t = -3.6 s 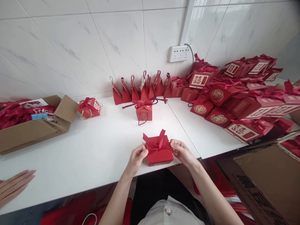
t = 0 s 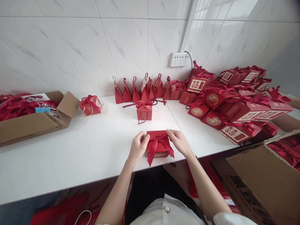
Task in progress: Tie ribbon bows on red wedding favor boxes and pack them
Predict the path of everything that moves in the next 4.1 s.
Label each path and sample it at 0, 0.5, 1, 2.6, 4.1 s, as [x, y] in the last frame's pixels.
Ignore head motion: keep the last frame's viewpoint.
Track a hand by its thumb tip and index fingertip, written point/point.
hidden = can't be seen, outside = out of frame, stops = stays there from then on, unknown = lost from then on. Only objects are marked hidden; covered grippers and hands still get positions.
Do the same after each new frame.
red favor box with wide ribbon bow and gold cord: [158, 144] [158, 144] [158, 144] [240, 148] [252, 166]
left hand: [149, 135]/[145, 142] [147, 133]/[144, 141] [156, 138]/[150, 129] [168, 146]/[166, 135] unknown
right hand: [166, 129]/[173, 139] [168, 137]/[172, 146] [164, 156]/[165, 130] [232, 159]/[286, 147] [240, 179]/outside

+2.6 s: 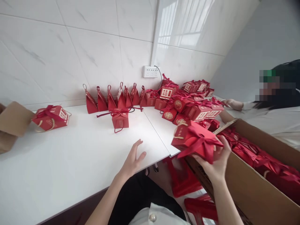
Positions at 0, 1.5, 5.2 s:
red favor box with wide ribbon bow and gold cord: [196, 141] [203, 153] hidden
right hand: [193, 151]/[219, 135] [199, 166]/[231, 149] unknown

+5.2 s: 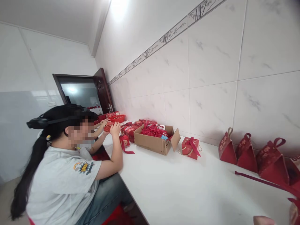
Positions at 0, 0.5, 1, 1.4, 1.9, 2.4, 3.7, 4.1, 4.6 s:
small red favor box with bow and red cord handle: [295, 212] [295, 212] [295, 212] [295, 212] [295, 212] [295, 212] outside outside outside
left hand: [263, 200]/[260, 196] outside/[256, 218] outside outside [273, 207]/[256, 189] [246, 183]/[242, 176] unknown

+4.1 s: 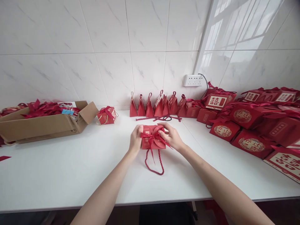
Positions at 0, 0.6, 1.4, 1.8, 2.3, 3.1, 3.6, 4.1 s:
orange-red floral favor box with gold rope handle: hidden [68, 142] [84, 137] [118, 113] [139, 126] [159, 125] [159, 123] [156, 121]
left hand: [142, 124]/[145, 130] [142, 128]/[142, 124] [100, 137]/[65, 138] [111, 118]/[100, 115] [125, 123]/[132, 116] [144, 129]/[142, 115] [149, 129]/[149, 120] [139, 125]/[145, 121]
right hand: [157, 130]/[157, 126] [162, 126]/[167, 128] [168, 124]/[165, 129] [168, 128]/[164, 121] [159, 130]/[170, 114] [171, 119]/[157, 120] [173, 118]/[156, 120] [165, 125]/[164, 113]

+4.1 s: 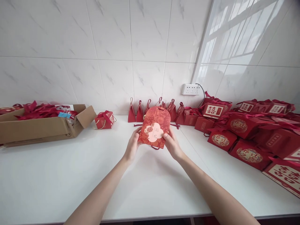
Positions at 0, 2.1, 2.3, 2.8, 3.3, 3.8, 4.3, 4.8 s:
orange-red floral favor box with gold rope handle: [155, 128] [159, 147] [158, 140] [155, 139] [153, 134] [159, 142] [170, 158] [171, 164]
left hand: [138, 131]/[144, 127] [148, 165]/[144, 133] [150, 162]/[143, 129] [150, 154]/[146, 130] [148, 150]/[139, 128] [153, 157]/[151, 132] [155, 173]/[161, 141] [172, 173]/[159, 133]
right hand: [164, 133]/[163, 120] [169, 165]/[169, 133] [169, 151]/[167, 129] [174, 131]/[174, 126] [173, 136]/[168, 135] [173, 131]/[171, 134] [170, 124]/[171, 126] [164, 130]/[167, 132]

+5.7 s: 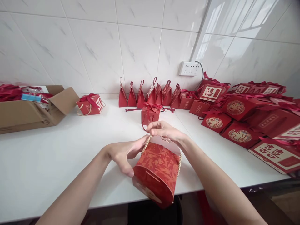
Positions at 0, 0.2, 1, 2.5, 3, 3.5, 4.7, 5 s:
orange-red floral favor box with gold rope handle: [158, 171] [165, 168] hidden hidden [20, 132] hidden [62, 197] [56, 201]
left hand: [138, 174]/[161, 144] [152, 135]/[160, 151] unknown
right hand: [150, 134]/[148, 134] [146, 136]/[146, 137] [155, 153]/[152, 153] [149, 139]/[152, 140] [150, 138]/[153, 142] [150, 139]/[152, 141] [92, 150]/[94, 160] [31, 175]/[41, 194]

